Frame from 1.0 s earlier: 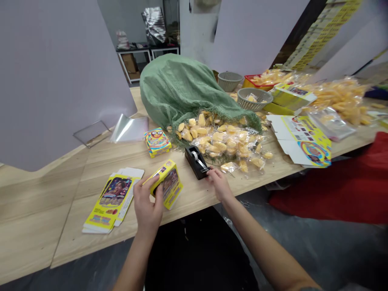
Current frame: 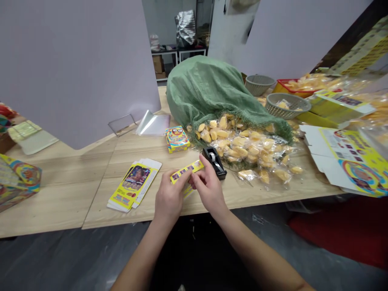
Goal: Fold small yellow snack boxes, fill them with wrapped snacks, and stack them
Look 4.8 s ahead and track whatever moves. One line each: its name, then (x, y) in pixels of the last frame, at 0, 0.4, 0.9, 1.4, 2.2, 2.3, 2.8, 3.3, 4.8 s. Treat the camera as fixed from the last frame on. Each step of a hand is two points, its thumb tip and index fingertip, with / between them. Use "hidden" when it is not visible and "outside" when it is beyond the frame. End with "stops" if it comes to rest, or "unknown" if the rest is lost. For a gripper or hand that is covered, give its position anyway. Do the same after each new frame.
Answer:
yellow snack box: (187, 176) (178, 182) (170, 190) (169, 191) (169, 191) (169, 191) (170, 191) (167, 206) (163, 197)
wrapped yellow snack: (247, 175) (247, 175) (247, 175) (246, 175) (225, 186) (213, 186) (220, 186) stops
wrapped yellow snack: (282, 175) (282, 175) (293, 171) (302, 168) (271, 172) (277, 172) (235, 192) (190, 196) hidden
left hand: (181, 182)/(188, 170) (155, 180)/(155, 167) (202, 198)/(205, 192) (246, 187)/(250, 177) (238, 186)/(232, 187) (224, 185)/(218, 187) (190, 191)/(194, 180) (178, 219)/(171, 190) (195, 195)/(193, 186)
right hand: (192, 174)/(199, 156) (192, 185)/(191, 171) (265, 174)/(266, 166) (308, 163)/(302, 160) (269, 161)/(261, 162) (278, 158)/(269, 157) (231, 188)/(227, 181) (193, 200)/(190, 186) (248, 173)/(250, 175)

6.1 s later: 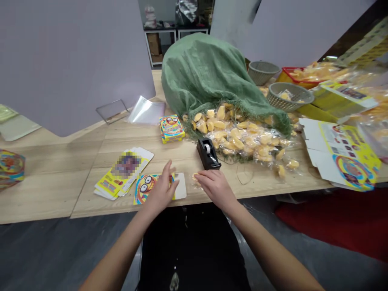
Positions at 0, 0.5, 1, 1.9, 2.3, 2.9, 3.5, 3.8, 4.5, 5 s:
yellow snack box: (155, 188) (157, 186) (159, 186) (157, 185) (184, 178) (184, 176) (177, 200) (178, 205) (176, 168) (182, 164)
wrapped yellow snack: (197, 176) (198, 181) (181, 188) hidden hidden hidden hidden hidden hidden hidden
left hand: (182, 182)/(175, 164) (172, 197)/(164, 173) (171, 200)/(166, 173) (170, 196)/(166, 172) (177, 180)/(169, 161) (177, 179)/(166, 169) (172, 182)/(161, 164) (171, 180)/(175, 168) (168, 176)/(169, 172) (175, 171)/(176, 160)
right hand: (199, 181)/(192, 178) (196, 187)/(194, 180) (181, 191)/(176, 187) (168, 187)/(165, 181) (208, 159)/(201, 153) (194, 182)/(185, 173) (188, 175)/(176, 168) (195, 184)/(186, 167) (219, 171)/(217, 163) (215, 156)/(216, 159)

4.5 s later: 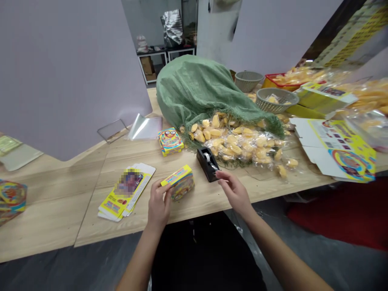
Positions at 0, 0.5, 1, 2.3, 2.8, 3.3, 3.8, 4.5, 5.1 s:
yellow snack box: (179, 183) (183, 178) (183, 178) (182, 181) (171, 140) (172, 135) stops
yellow snack box: (124, 192) (124, 192) (124, 192) (124, 192) (121, 195) (159, 184) (181, 208) (183, 212) (182, 224)
left hand: (172, 192)/(172, 187) (177, 185)/(178, 174) (177, 182)/(178, 174) (174, 187)/(168, 175) (136, 201)/(140, 189) (165, 207)/(163, 191) (186, 219)/(187, 204) (176, 197)/(163, 177) (178, 193)/(166, 181)
right hand: (220, 180)/(218, 173) (215, 165)/(217, 168) (222, 176)/(219, 181) (189, 181)/(195, 163) (178, 138)/(180, 141) (177, 181)/(176, 174) (189, 199)/(197, 189) (193, 186)/(196, 177) (196, 192)/(183, 187)

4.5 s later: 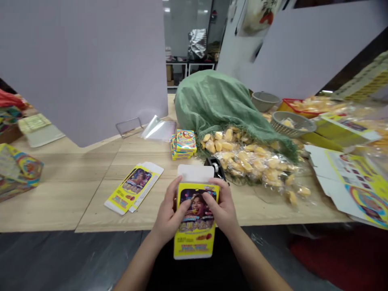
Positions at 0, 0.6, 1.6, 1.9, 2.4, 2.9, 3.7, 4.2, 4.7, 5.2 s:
yellow snack box: (196, 217) (194, 229) (199, 221) (186, 187) (185, 187) (194, 188) (194, 195) (190, 197) (184, 195) (189, 198)
wrapped yellow snack: hidden (294, 197) (294, 197) (294, 197) (294, 197) (294, 197) (294, 197) (294, 197) (303, 192) (260, 192)
left hand: (187, 200)/(176, 179) (189, 197)/(178, 183) (187, 197)/(190, 191) (178, 190)/(175, 185) (179, 189)/(176, 181) (186, 190)/(184, 181) (185, 192)/(191, 183) (177, 192)/(180, 182) (185, 209)/(185, 192) (209, 208)/(210, 191)
right hand: (205, 193)/(209, 185) (210, 199)/(196, 192) (211, 201)/(206, 197) (232, 178)/(230, 178) (228, 183)/(227, 189) (210, 188)/(211, 170) (197, 189)/(210, 170) (181, 214)/(181, 207) (306, 196)/(307, 192) (263, 196)/(261, 188)

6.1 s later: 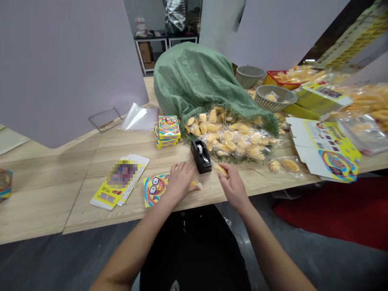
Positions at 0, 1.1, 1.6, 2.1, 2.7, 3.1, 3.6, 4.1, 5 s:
yellow snack box: (162, 188) (156, 190) (155, 191) (155, 190) (154, 191) (155, 190) (156, 189) (160, 184) (157, 187)
wrapped yellow snack: (195, 185) (180, 192) (185, 188) (178, 187) (179, 180) (183, 176) hidden hidden hidden
wrapped yellow snack: (220, 170) hidden hidden (185, 193) (185, 190) (181, 188) hidden hidden hidden
wrapped yellow snack: (275, 166) (275, 166) (275, 166) (275, 166) (275, 166) (275, 166) (275, 166) (275, 159) (204, 178)
wrapped yellow snack: (291, 166) (291, 166) (291, 166) (291, 166) (291, 166) (291, 166) (291, 166) (256, 176) (197, 192)
left hand: (201, 187)/(196, 171) (163, 204)/(166, 183) (164, 204)/(166, 183) (163, 204)/(166, 183) (164, 203)/(166, 183) (163, 204)/(166, 183) (163, 202)/(166, 182) (165, 199)/(168, 180) (190, 177)/(188, 180)
right hand: (220, 173)/(219, 164) (184, 189)/(175, 188) (187, 181)/(182, 182) (187, 197)/(183, 178) (190, 191)/(190, 177) (183, 192)/(181, 181) (176, 178)/(174, 181) (268, 159)/(267, 155) (206, 179)/(201, 173)

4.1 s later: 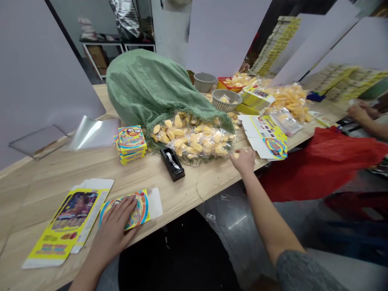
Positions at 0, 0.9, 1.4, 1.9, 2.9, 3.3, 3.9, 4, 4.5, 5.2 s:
yellow snack box: (129, 209) (123, 215) (123, 215) (128, 213) (124, 216) (124, 216) (127, 220) (123, 223) (140, 224) (142, 231)
wrapped yellow snack: (235, 154) (170, 193) (161, 197) hidden hidden hidden hidden hidden hidden hidden
wrapped yellow snack: (216, 177) (165, 211) (206, 171) (162, 199) (152, 195) (148, 199) hidden hidden hidden hidden
left hand: (138, 225)/(138, 201) (160, 194)/(159, 196) (162, 208)/(169, 208) (143, 228)/(141, 203) (143, 229)/(140, 204) (144, 229)/(139, 204) (133, 214)/(131, 191) (133, 211)/(129, 184) (131, 204)/(132, 194) (141, 207)/(130, 197)
right hand: (228, 156)/(228, 153) (175, 191)/(171, 185) (210, 174)/(209, 168) (163, 209)/(159, 194) (161, 204)/(150, 199) (162, 192)/(159, 188) (140, 205)/(134, 199) (143, 199)/(135, 189) (158, 193)/(147, 186) (153, 199)/(149, 195)

